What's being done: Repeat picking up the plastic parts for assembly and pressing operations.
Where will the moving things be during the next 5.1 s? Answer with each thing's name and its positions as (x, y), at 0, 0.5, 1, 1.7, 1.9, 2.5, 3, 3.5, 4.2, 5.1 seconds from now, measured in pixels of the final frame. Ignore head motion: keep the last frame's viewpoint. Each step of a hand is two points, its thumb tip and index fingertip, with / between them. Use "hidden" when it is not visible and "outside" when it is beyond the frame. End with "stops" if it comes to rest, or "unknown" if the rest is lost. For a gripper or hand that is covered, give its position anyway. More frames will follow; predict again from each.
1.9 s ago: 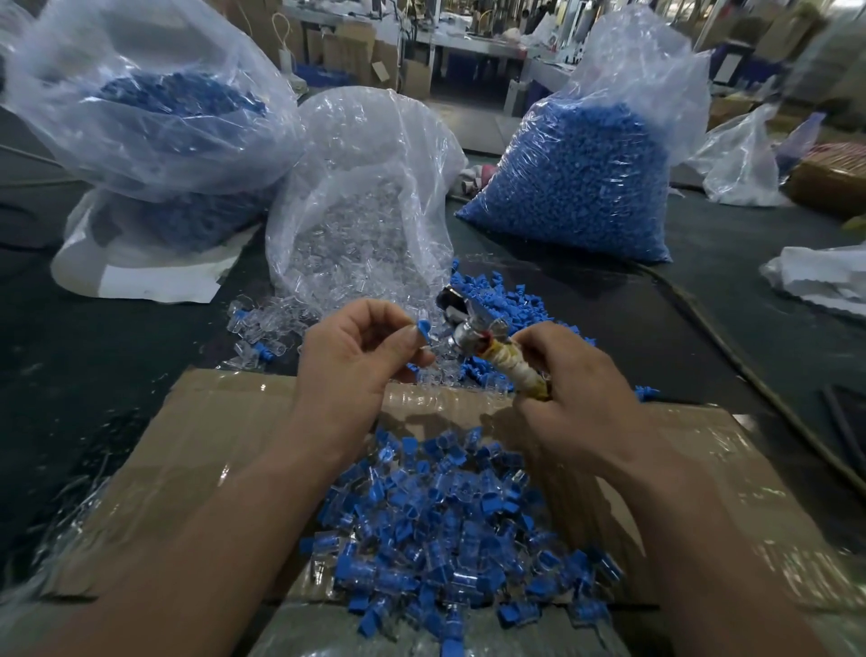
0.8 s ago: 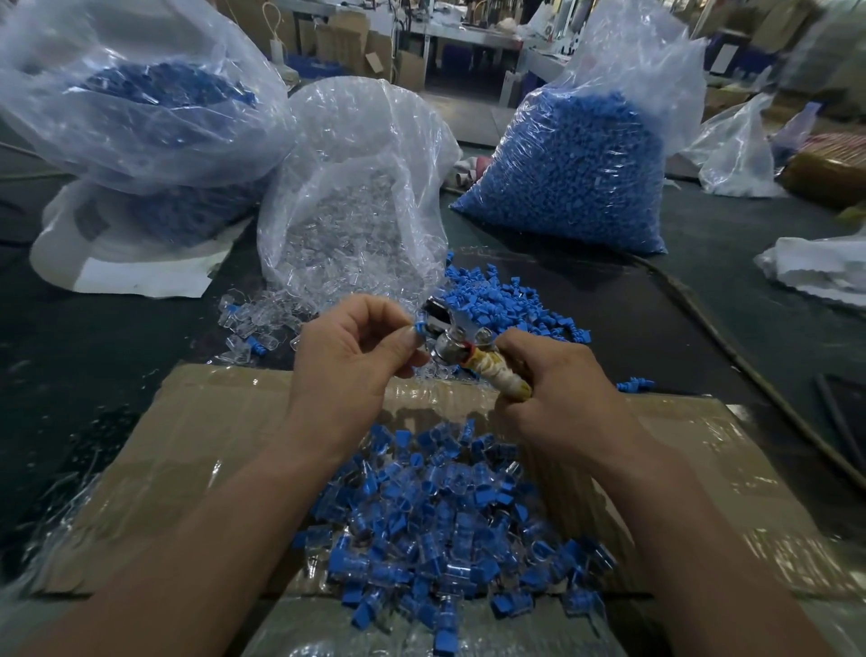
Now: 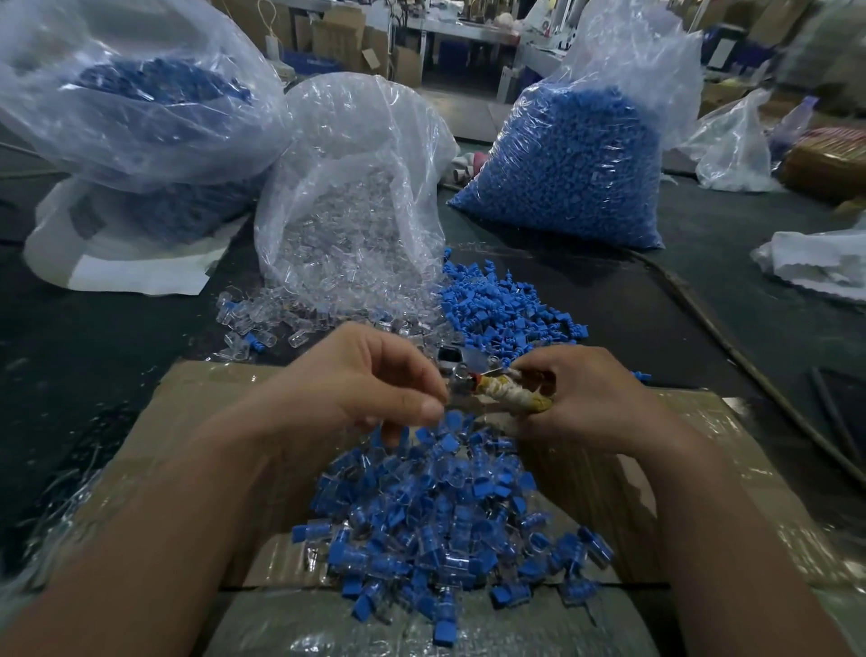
pliers with taped handle: (495, 387) (504, 404) (529, 402) (614, 404) stops
clear plastic housing: hidden hidden hidden (409, 354) (405, 338) (420, 352) (436, 362) (441, 366) stops
small blue plastic insert: hidden hidden hidden hidden hidden (492, 328) (445, 361) stops
left hand: (439, 423)/(445, 414) (387, 345)/(400, 336) (429, 375)/(442, 345) (407, 344)/(420, 341) (406, 343)/(422, 318) (424, 365)/(429, 337) (443, 376)/(450, 352) (463, 377)/(467, 352) (452, 369)/(454, 363) (445, 371)/(447, 366)
right hand: (491, 424)/(498, 388) (501, 441)/(505, 382) (523, 434)/(530, 375) (525, 340)/(529, 345) (502, 331)/(505, 339) (486, 315)/(492, 332) (437, 356)/(448, 362) (452, 389)/(442, 351) (436, 379)/(444, 346) (435, 382)/(442, 345)

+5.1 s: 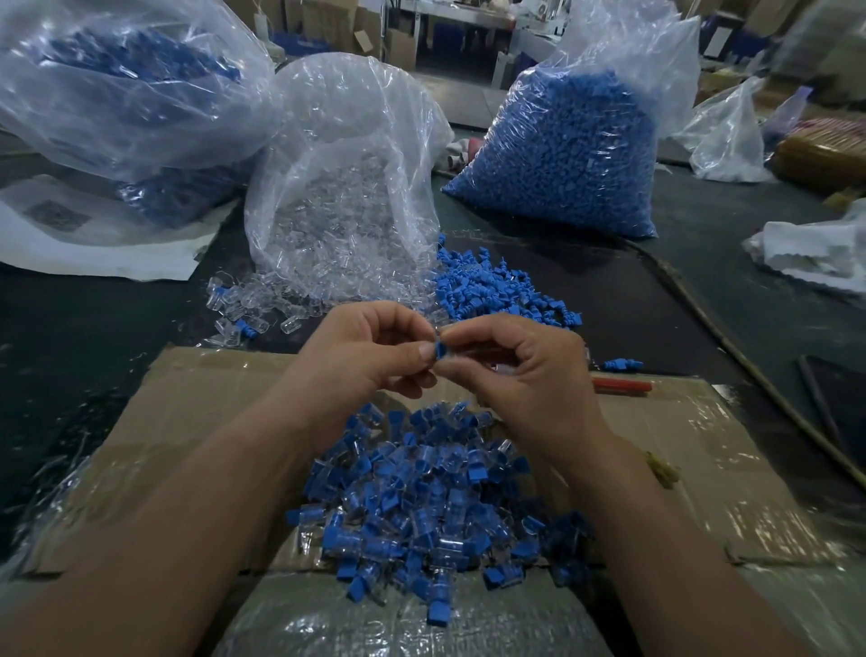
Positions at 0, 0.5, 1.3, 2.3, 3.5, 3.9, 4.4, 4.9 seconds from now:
pliers with taped handle: (606, 387) (606, 387) (542, 303) (475, 346) (499, 378) (498, 381) (498, 379) (502, 385)
clear plastic housing: (436, 350) (428, 327) (424, 321) (422, 315) hidden hidden hidden hidden
small blue plastic insert: (441, 350) (418, 325) (415, 320) (415, 312) hidden hidden hidden hidden
left hand: (437, 355)/(439, 350) (413, 335)/(415, 325) (409, 324)/(413, 318) (407, 314)/(414, 310) (435, 451)/(443, 448) (387, 324)/(398, 308) (414, 359)/(413, 323) (394, 355)/(405, 340)
right hand: (427, 366)/(434, 328) (544, 430)/(537, 362) (556, 355)/(549, 337) (481, 395)/(482, 364) (495, 419)/(505, 362) (493, 418)/(504, 354) (488, 413)/(501, 352) (495, 421)/(501, 354)

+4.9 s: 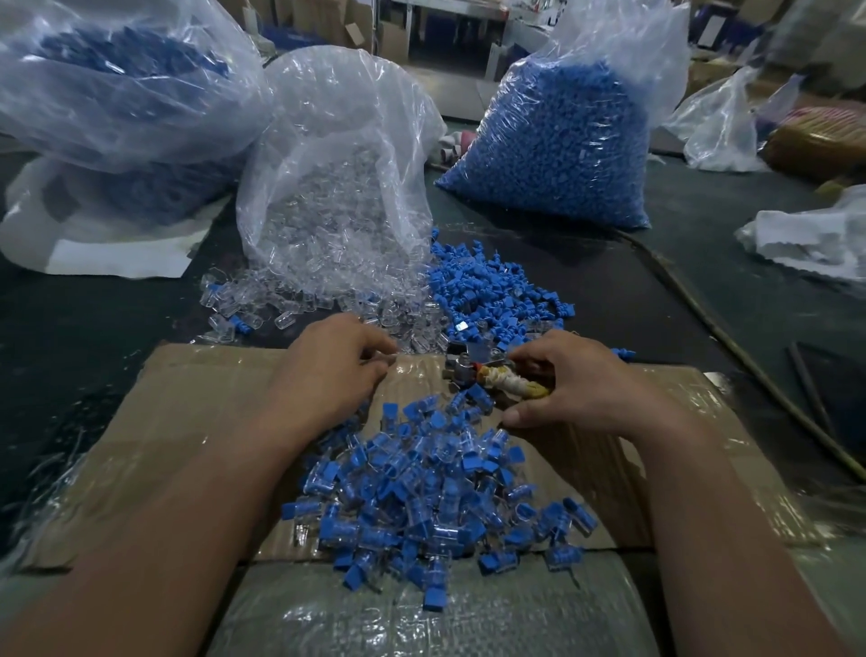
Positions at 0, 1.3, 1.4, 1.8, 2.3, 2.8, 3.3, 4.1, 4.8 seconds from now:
clear plastic housing: (390, 358) (411, 340) (415, 338) (416, 333) (421, 332) (428, 337) (434, 337) (439, 345) (436, 348)
small blue plastic insert: hidden hidden hidden (512, 352) (474, 316) (437, 329) (441, 334) (446, 343) (442, 348)
left hand: (389, 349)/(400, 334) (412, 343)/(414, 339) (417, 342)/(416, 337) (416, 335)/(415, 334) (421, 340)/(418, 330) (429, 345)/(428, 327) (434, 346)/(435, 331) (438, 362)/(443, 348) (434, 357)/(433, 352)
right hand: (490, 412)/(496, 346) (508, 345)/(505, 343) (509, 344)/(507, 344) (509, 343)/(510, 351) (468, 317)/(472, 309) (438, 330)/(440, 332) (425, 352)/(430, 321) (433, 356)/(435, 323) (433, 362)/(434, 323)

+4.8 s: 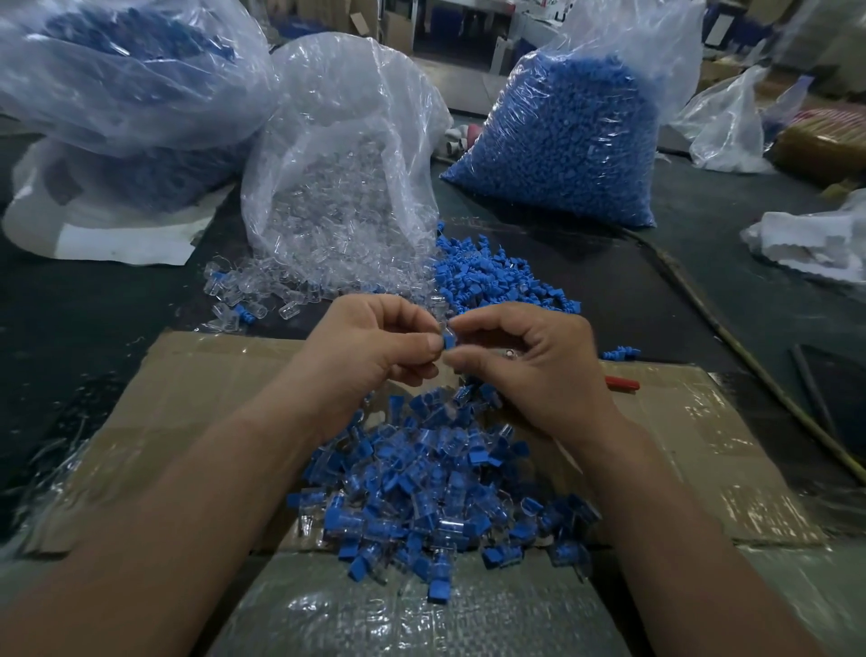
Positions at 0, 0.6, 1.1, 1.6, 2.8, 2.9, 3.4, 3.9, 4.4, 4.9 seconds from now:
pliers with taped handle: (616, 383) (616, 383) (514, 349) (494, 317) (482, 336) (481, 333) (506, 363) (502, 378) (510, 382) (508, 383)
clear plastic housing: (445, 340) (438, 322) (441, 321) (430, 295) (429, 299) (429, 299) hidden hidden hidden hidden
small blue plastic insert: (451, 340) (430, 319) (432, 319) (423, 291) (424, 297) (424, 296) hidden hidden hidden hidden
left hand: (442, 349)/(442, 344) (425, 329)/(424, 325) (428, 326)/(428, 321) (417, 297)/(419, 290) (416, 302)/(422, 296) (413, 301)/(418, 295) (443, 383)/(449, 371) (449, 410)/(449, 407) (399, 343)/(397, 296) (395, 316)/(392, 306)
right hand: (442, 355)/(443, 315) (513, 431)/(513, 348) (540, 381)/(532, 370) (501, 364)/(498, 339) (487, 371)/(486, 357) (488, 375)/(480, 350) (506, 399)/(506, 363) (500, 411)/(498, 343) (508, 418)/(504, 351) (501, 395)/(502, 359)

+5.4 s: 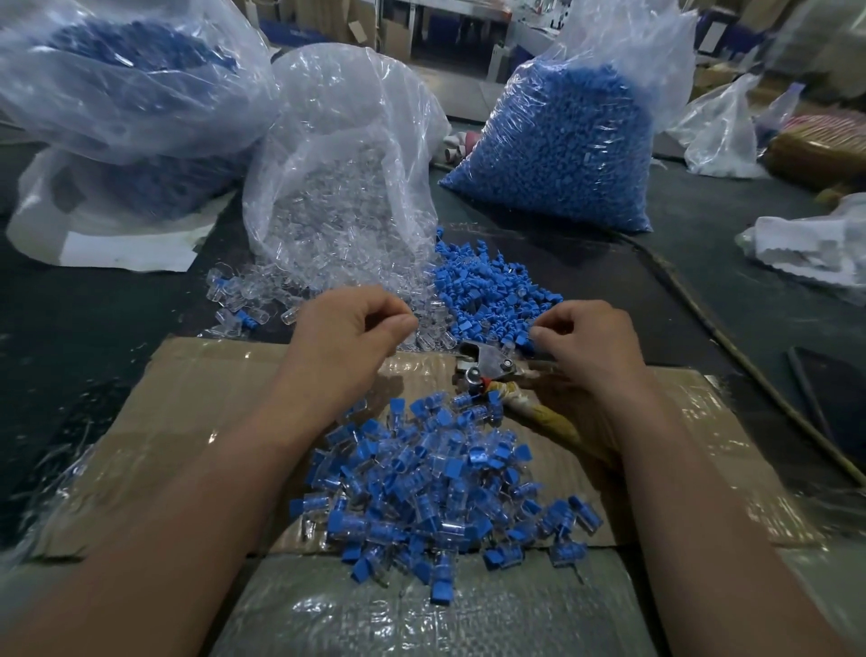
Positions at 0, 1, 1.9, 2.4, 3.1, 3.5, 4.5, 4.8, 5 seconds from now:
pliers with taped handle: (511, 387) (511, 387) (511, 387) (511, 387) (511, 387) (511, 387) (511, 387) (511, 369) (516, 349)
clear plastic housing: (413, 318) (441, 330) (445, 334) (449, 343) (451, 346) (452, 353) (438, 317) stops
small blue plastic insert: (530, 333) (459, 323) (452, 334) (456, 344) (459, 346) (457, 354) (427, 315) stops
left hand: (415, 316)/(420, 328) (439, 338)/(437, 324) (445, 342)/(446, 338) (443, 344)/(449, 344) (452, 351)/(451, 346) (450, 360)/(450, 354) (423, 321)/(421, 321) (422, 321)/(421, 319) (417, 318)/(419, 313)
right hand: (528, 324)/(525, 324) (451, 330)/(463, 325) (444, 352)/(442, 315) (446, 356)/(446, 305) (450, 357)/(448, 317) (443, 366)/(447, 318) (518, 439)/(512, 359) (520, 399)/(515, 372) (535, 382)/(529, 369)

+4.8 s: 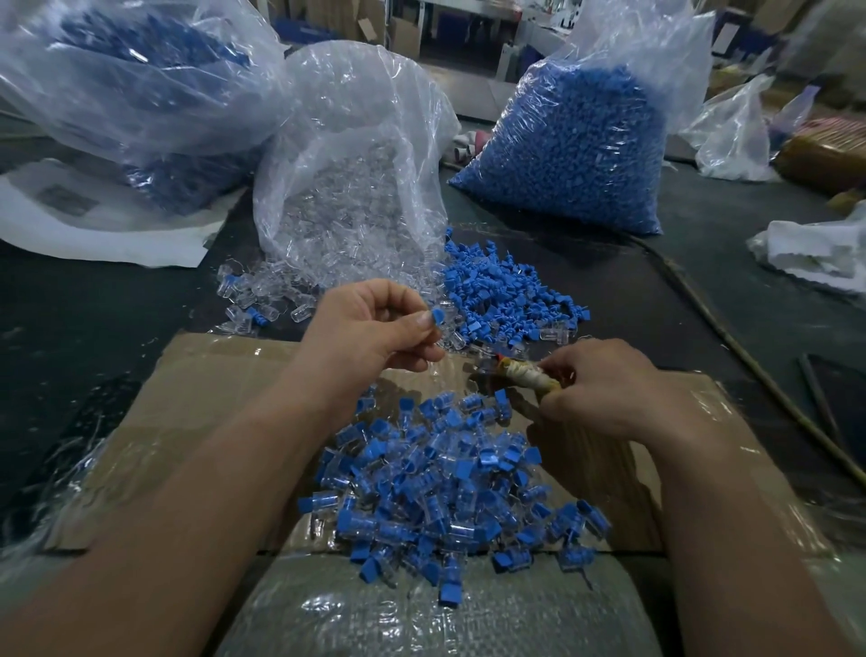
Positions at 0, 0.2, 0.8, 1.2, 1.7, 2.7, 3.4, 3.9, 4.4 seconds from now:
pliers with taped handle: (520, 371) (525, 351) (497, 335) (491, 345) (494, 348) (530, 368) (517, 385) stops
left hand: (432, 322)/(431, 320) (427, 318)/(429, 314) (426, 306)/(432, 303) (428, 309)/(433, 306) (427, 312)/(433, 312) (466, 426)/(470, 418) (364, 315)/(371, 277) (387, 341)/(400, 317) (381, 327)/(392, 308)
right hand: (528, 401)/(524, 375) (544, 385)/(538, 372) (493, 377)/(501, 348) (489, 383)/(494, 359) (496, 383)/(494, 367) (518, 403)/(539, 345) (514, 411)/(512, 357) (513, 385)/(518, 357) (510, 384)/(519, 362)

